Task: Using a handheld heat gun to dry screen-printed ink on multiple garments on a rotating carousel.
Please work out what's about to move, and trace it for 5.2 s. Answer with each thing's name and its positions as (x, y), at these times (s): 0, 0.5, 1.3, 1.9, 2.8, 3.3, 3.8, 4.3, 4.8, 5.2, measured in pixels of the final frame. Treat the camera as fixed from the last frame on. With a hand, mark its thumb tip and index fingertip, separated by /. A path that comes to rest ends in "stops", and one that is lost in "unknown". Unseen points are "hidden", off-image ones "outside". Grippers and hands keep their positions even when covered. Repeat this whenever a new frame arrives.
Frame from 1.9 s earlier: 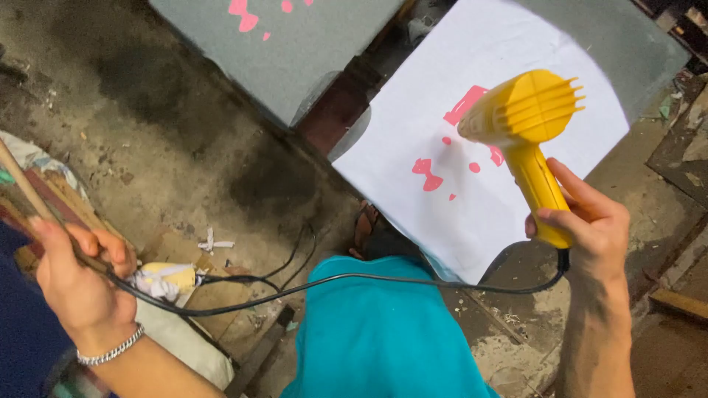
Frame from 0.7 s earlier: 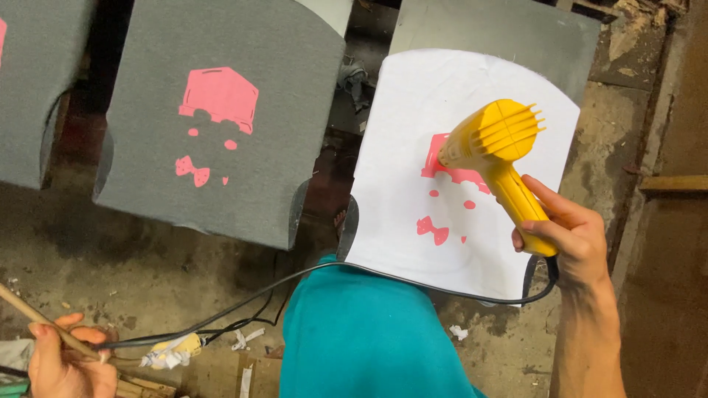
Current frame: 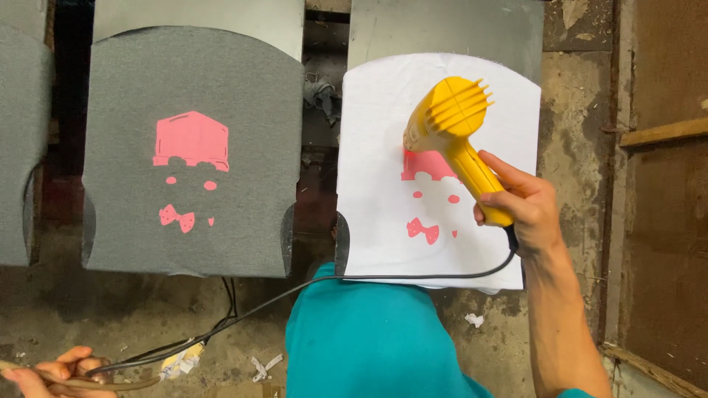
yellow heat gun: (454, 133) (477, 122) (451, 172) (461, 182) (492, 168) (485, 154) (495, 128) (486, 122) (511, 125) (511, 153)
beige and black power cord: (86, 376) (84, 378) (153, 329) (160, 320) (166, 315) (168, 315) (164, 320) (169, 318) (167, 311) (168, 311)
left hand: (15, 375)/(65, 372) (32, 361)/(34, 340) (135, 292)/(138, 314) (151, 283)/(156, 280) (151, 263)/(152, 298) (155, 265)/(156, 299) (149, 269)/(149, 306) (156, 268)/(155, 303) (152, 260)/(153, 298) (156, 262)/(155, 297)
right hand: (483, 197)/(479, 154) (491, 189)/(498, 146) (493, 237)/(481, 194) (500, 249)/(491, 203) (518, 237)/(518, 191) (512, 220)/(514, 180) (512, 197)/(518, 155) (509, 188)/(510, 146) (526, 195)/(532, 154) (540, 225)/(536, 179)

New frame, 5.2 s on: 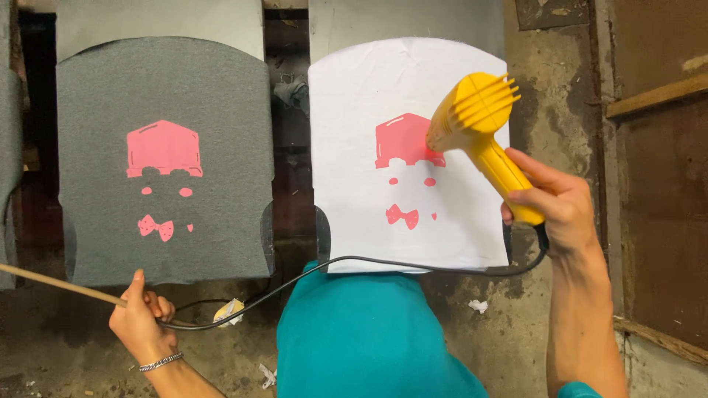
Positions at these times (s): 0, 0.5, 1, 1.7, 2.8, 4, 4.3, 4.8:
yellow heat gun: (478, 128) (471, 138) (485, 166) (495, 144) (437, 129) (433, 173) (436, 173) (473, 196)
beige and black power cord: (157, 322) (160, 324) (176, 327) (183, 333) (179, 335) (174, 312) stops
left hand: (141, 273)/(142, 308) (141, 275)/(144, 310) (154, 279)/(160, 310) (154, 289)/(165, 315) (154, 288)/(159, 321) (157, 266)/(157, 294) (160, 261)/(162, 279) (155, 272)/(156, 267)
right hand: (512, 196)/(507, 152) (504, 205)/(502, 161) (533, 228)/(519, 185) (545, 205)/(527, 163) (486, 187)/(468, 147) (470, 238)/(462, 196) (473, 240)/(465, 198) (510, 265)/(503, 219)

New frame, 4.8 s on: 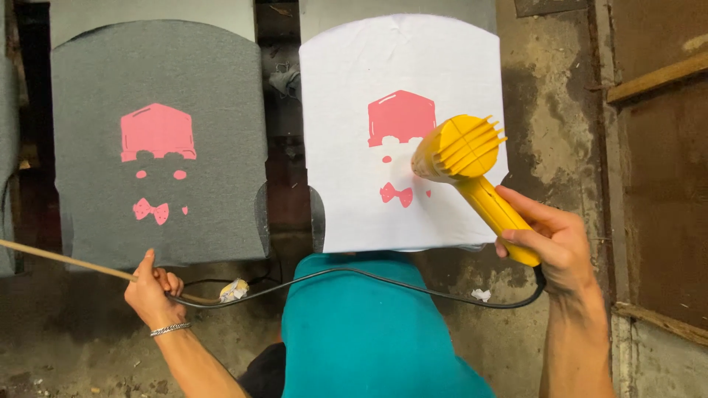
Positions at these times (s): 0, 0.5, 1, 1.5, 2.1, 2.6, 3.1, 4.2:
yellow heat gun: (467, 168) (488, 167) (473, 157) (444, 199) (426, 210) (428, 199) (443, 200) (480, 212)
left hand: (154, 257)/(155, 253) (152, 251)/(154, 269) (154, 252)/(157, 270) (156, 255)/(160, 262) (155, 252)/(156, 271) stops
right hand: (505, 235)/(498, 190) (519, 237)/(517, 189) (497, 225)/(501, 180) (489, 258)/(476, 214) (474, 265)/(458, 223) (470, 259)/(459, 215) (483, 264)/(476, 219) (519, 280)/(511, 233)

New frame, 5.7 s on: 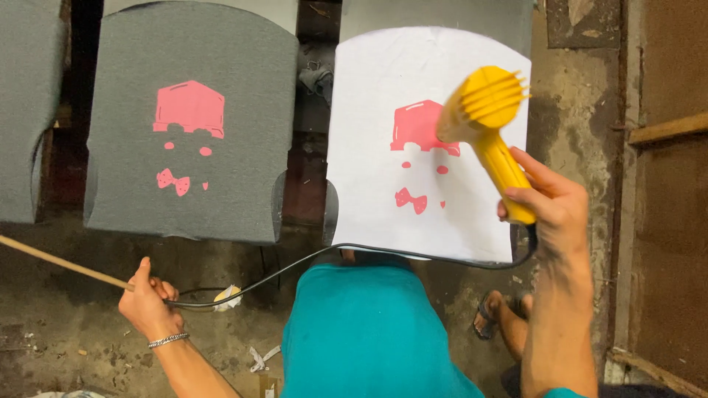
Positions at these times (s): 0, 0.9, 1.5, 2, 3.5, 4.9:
yellow heat gun: (487, 126) (385, 104) (185, 106) (276, 68) (220, 85) outside
beige and black power cord: (166, 302) (40, 378) outside outside outside outside
left hand: (147, 263)/(155, 278) outside/(35, 345) outside outside outside outside
right hand: (504, 189)/(513, 150) (413, 182)/(394, 143) (220, 168)/(213, 118) (294, 135)/(305, 87) (241, 152)/(250, 104) outside

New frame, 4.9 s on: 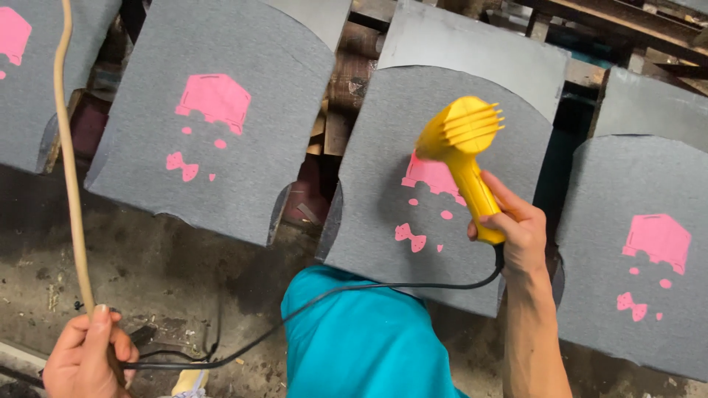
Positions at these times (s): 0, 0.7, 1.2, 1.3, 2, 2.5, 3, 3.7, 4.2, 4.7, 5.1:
yellow heat gun: (462, 149) (511, 186) (471, 157) (487, 155) (477, 201) (494, 251) (473, 236) (344, 149) (225, 102) (228, 73) (244, 84)
beige and black power cord: (116, 363) (87, 335) (59, 303) (57, 302) (110, 314) (107, 307) (116, 324) outside outside outside outside
left hand: (103, 304)/(119, 318) (81, 281)/(100, 325) (73, 279)/(94, 318) (72, 282)/(91, 318) (98, 253)/(115, 263) (98, 256)/(110, 273) (95, 276)/(118, 307) outside outside outside outside
right hand: (483, 220)/(483, 174) (495, 261)/(493, 209) (458, 214)/(463, 167) (469, 211)/(481, 162) (468, 259)/(472, 207) (488, 308)/(487, 269) (464, 290)/(459, 257) (350, 195)/(342, 184) (215, 150)/(224, 144) (212, 122)/(225, 121) (233, 133)/(242, 132)

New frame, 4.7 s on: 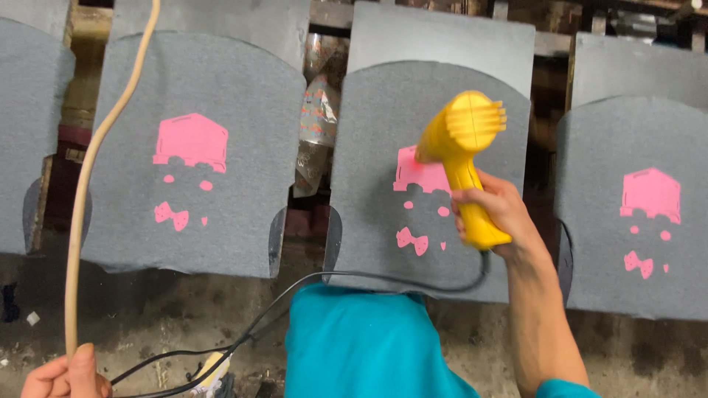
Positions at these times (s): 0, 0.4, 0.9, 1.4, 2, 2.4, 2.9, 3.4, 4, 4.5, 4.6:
yellow heat gun: (462, 148) (476, 156) (456, 182) (490, 179) (515, 191) (514, 181) (506, 152) (500, 180) (459, 254) (462, 215) (500, 224)
beige and black power cord: (77, 365) (94, 366) (95, 373) (94, 364) (77, 344) (79, 342) (97, 364) (87, 368) (100, 364) (102, 360) (101, 371)
left hand: (85, 346)/(77, 366) (92, 333)/(100, 322) (79, 329)/(90, 327) (85, 313)/(89, 322) (79, 313)/(69, 321) (83, 309)/(89, 319) (96, 324)/(99, 339) (82, 329)/(89, 338) (80, 306)/(101, 321) (89, 312)/(104, 308) (86, 319)/(100, 317)
right hand: (454, 199)/(457, 193) (476, 205)/(477, 201) (454, 233)/(445, 220) (482, 230)/(483, 224) (506, 241)/(508, 236) (505, 229)/(508, 223) (497, 197)/(499, 193) (499, 234)/(498, 233) (464, 305)/(459, 294) (465, 268)/(458, 251) (498, 275)/(489, 258)

